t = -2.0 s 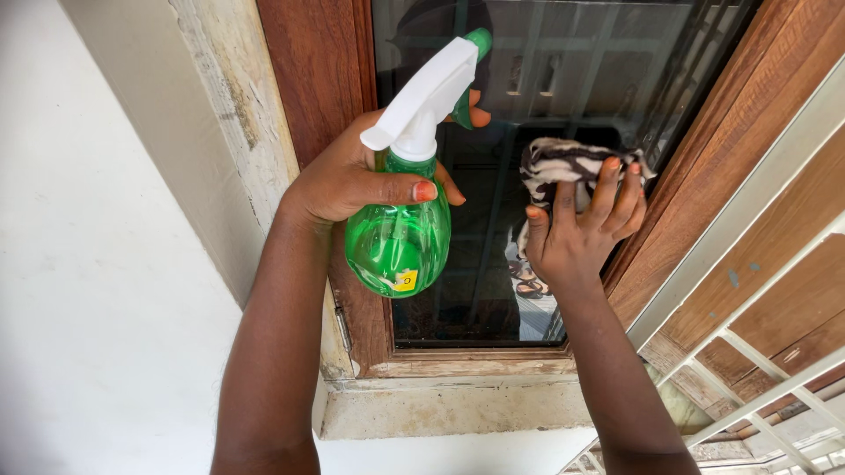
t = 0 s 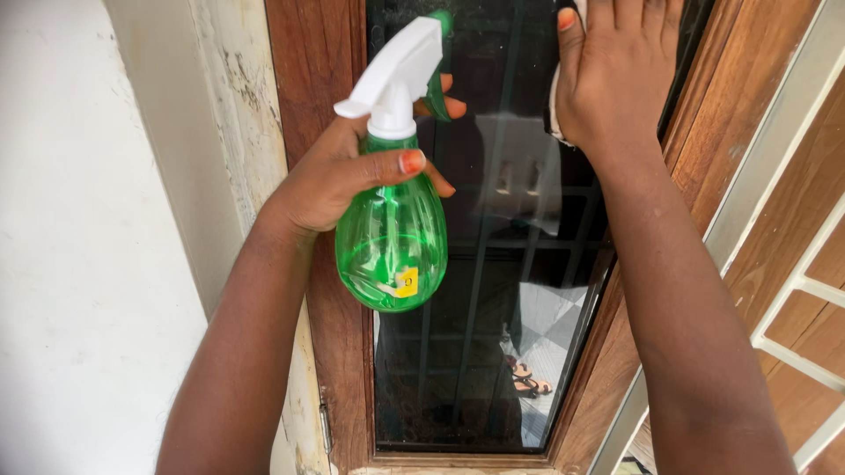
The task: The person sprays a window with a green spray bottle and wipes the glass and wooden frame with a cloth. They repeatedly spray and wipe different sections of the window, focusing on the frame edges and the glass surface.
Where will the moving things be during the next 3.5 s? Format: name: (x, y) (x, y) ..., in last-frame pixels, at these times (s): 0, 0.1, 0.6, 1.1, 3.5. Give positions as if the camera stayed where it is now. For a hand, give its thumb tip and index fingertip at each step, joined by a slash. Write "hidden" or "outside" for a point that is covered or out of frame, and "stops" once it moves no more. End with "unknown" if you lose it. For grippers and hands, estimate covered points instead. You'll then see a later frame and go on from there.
green spray bottle: (391, 191) (384, 170) (368, 179) (347, 175) (323, 215)
black and white patterned cloth: (581, 73) (626, 48) (627, 136) outside (615, 89)
left hand: (415, 163)/(438, 87) (405, 123)/(435, 59) (384, 128)/(419, 72) (372, 116)/(382, 68) (346, 179)/(358, 118)
right hand: (569, 8)/outside (612, 13)/outside (590, 139)/(640, 90) outside (643, 25)/outside

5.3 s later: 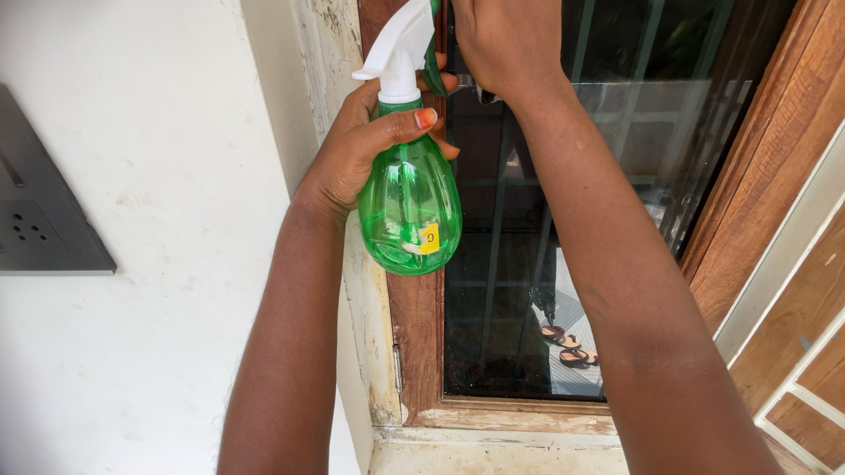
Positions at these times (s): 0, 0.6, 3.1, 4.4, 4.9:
green spray bottle: (405, 158) (382, 181) (437, 226) (427, 234) (426, 232)
black and white patterned cloth: (488, 73) (462, 127) hidden (647, 290) (614, 248)
left hand: (433, 117)/(443, 79) (412, 141)/(402, 81) (469, 204)/(464, 128) (455, 211)/(453, 135) (452, 212)/(453, 137)
right hand: outside/(465, 5) (454, 174)/(446, 131) unknown

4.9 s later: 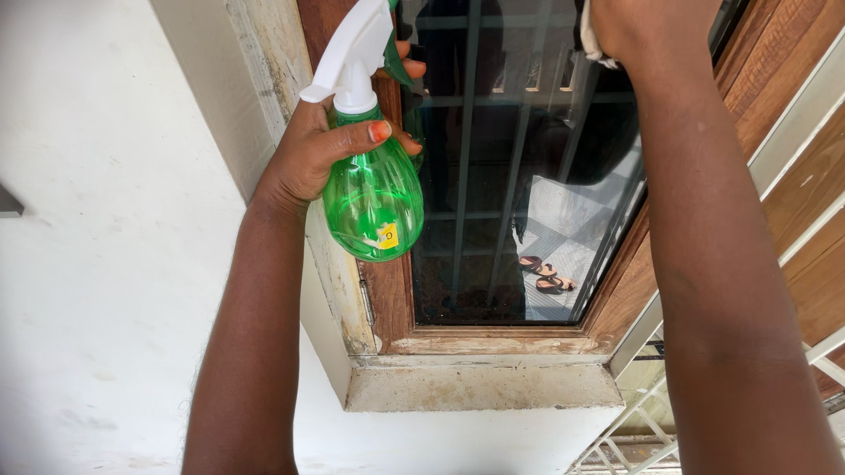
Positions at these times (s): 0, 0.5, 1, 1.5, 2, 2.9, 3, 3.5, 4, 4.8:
green spray bottle: (366, 158) (358, 164) (351, 164) (341, 167) (332, 176) (330, 184) (327, 188) (328, 195) (371, 217) (366, 226)
black and white patterned cloth: (575, 166) (541, 117) (496, 251) (489, 55) (431, 69) (431, 264) (431, 262) (485, 74) (618, 52) (586, 257)
left hand: (392, 135)/(393, 37) (384, 133)/(384, 40) (376, 137)/(378, 46) (368, 133)/(356, 56) (366, 146)/(343, 71) (367, 157)/(346, 81) (370, 162)/(349, 86) (360, 166)/(357, 91) (394, 205)/(406, 118) (386, 216)/(402, 128)

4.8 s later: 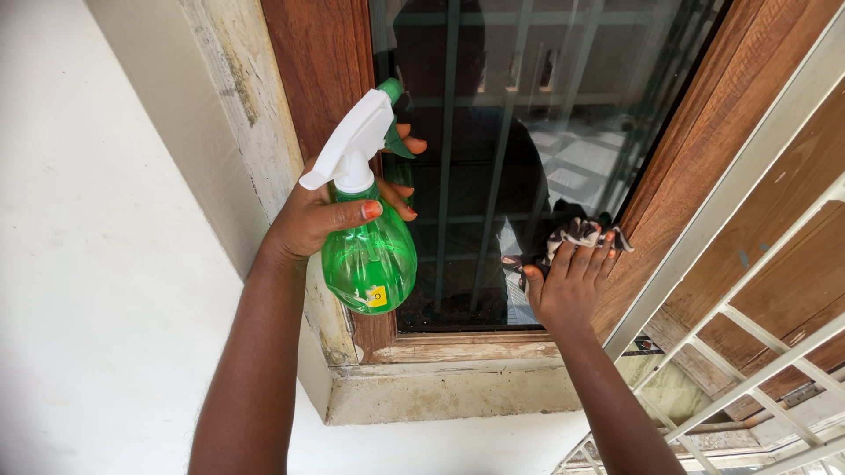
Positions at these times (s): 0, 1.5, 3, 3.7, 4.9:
green spray bottle: (363, 224) (365, 228) (369, 230) (365, 233) (352, 242)
black and white patterned cloth: (576, 251) (526, 203) (626, 159) (561, 292) (517, 141)
left hand: (383, 214)/(397, 126) (383, 216)/(392, 125) (385, 223)/(398, 127) (380, 223)/(400, 137) (372, 234)/(385, 144)
right hand: (530, 270)/(575, 232) (473, 245)/(512, 190) (560, 201)/(631, 146) (516, 314)/(560, 279) (466, 187)/(505, 128)

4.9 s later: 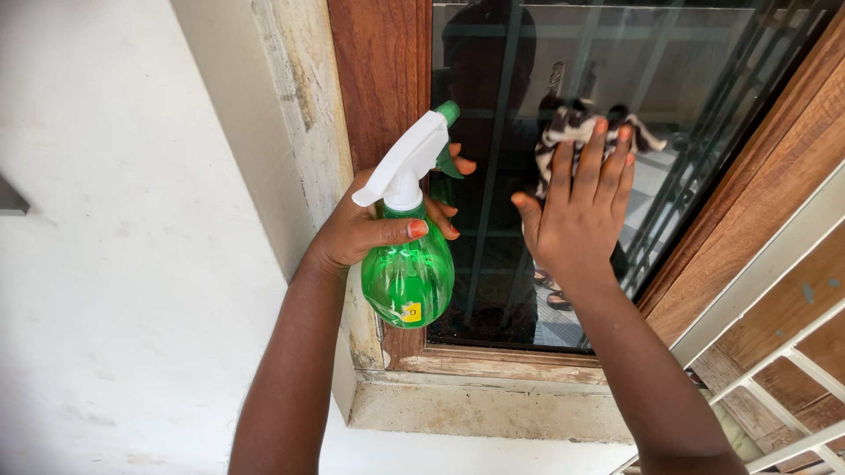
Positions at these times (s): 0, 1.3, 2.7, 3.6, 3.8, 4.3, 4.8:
green spray bottle: (405, 240) (345, 277) (331, 303) (370, 274) (368, 274) (374, 268) (375, 270)
black and white patterned cloth: (581, 152) hidden (461, 270) (668, 186) (589, 256) (453, 194) (466, 140)
left hand: (428, 234)/(447, 144) (379, 259)/(355, 185) (370, 287)/(349, 209) (405, 260)/(409, 183) stops

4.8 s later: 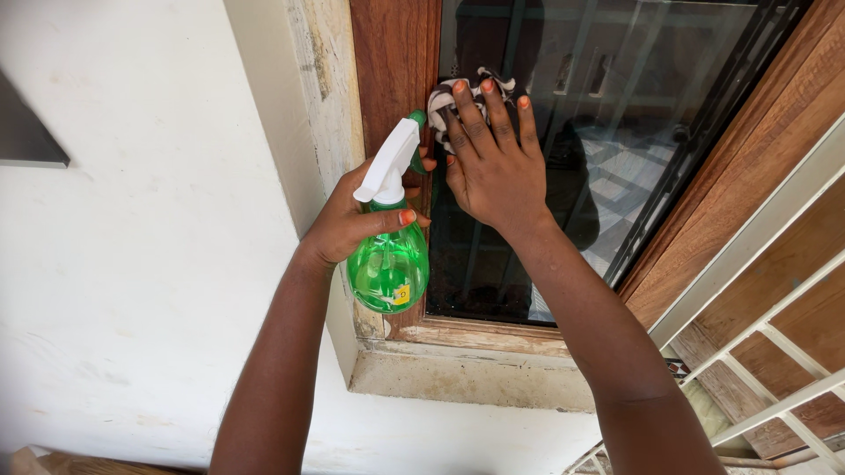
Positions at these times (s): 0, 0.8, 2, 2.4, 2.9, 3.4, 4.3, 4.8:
black and white patterned cloth: (471, 116) (686, 38) (613, 250) (618, 201) (536, 39) (452, 145) (459, 273) (558, 136)
right hand: (456, 152)/(453, 113) (646, 52)/outside (569, 261)/(619, 233) (563, 221)/(616, 188) (486, 66)/outside (433, 188)/(441, 144) (451, 295)/(447, 266) (525, 162)/(552, 112)

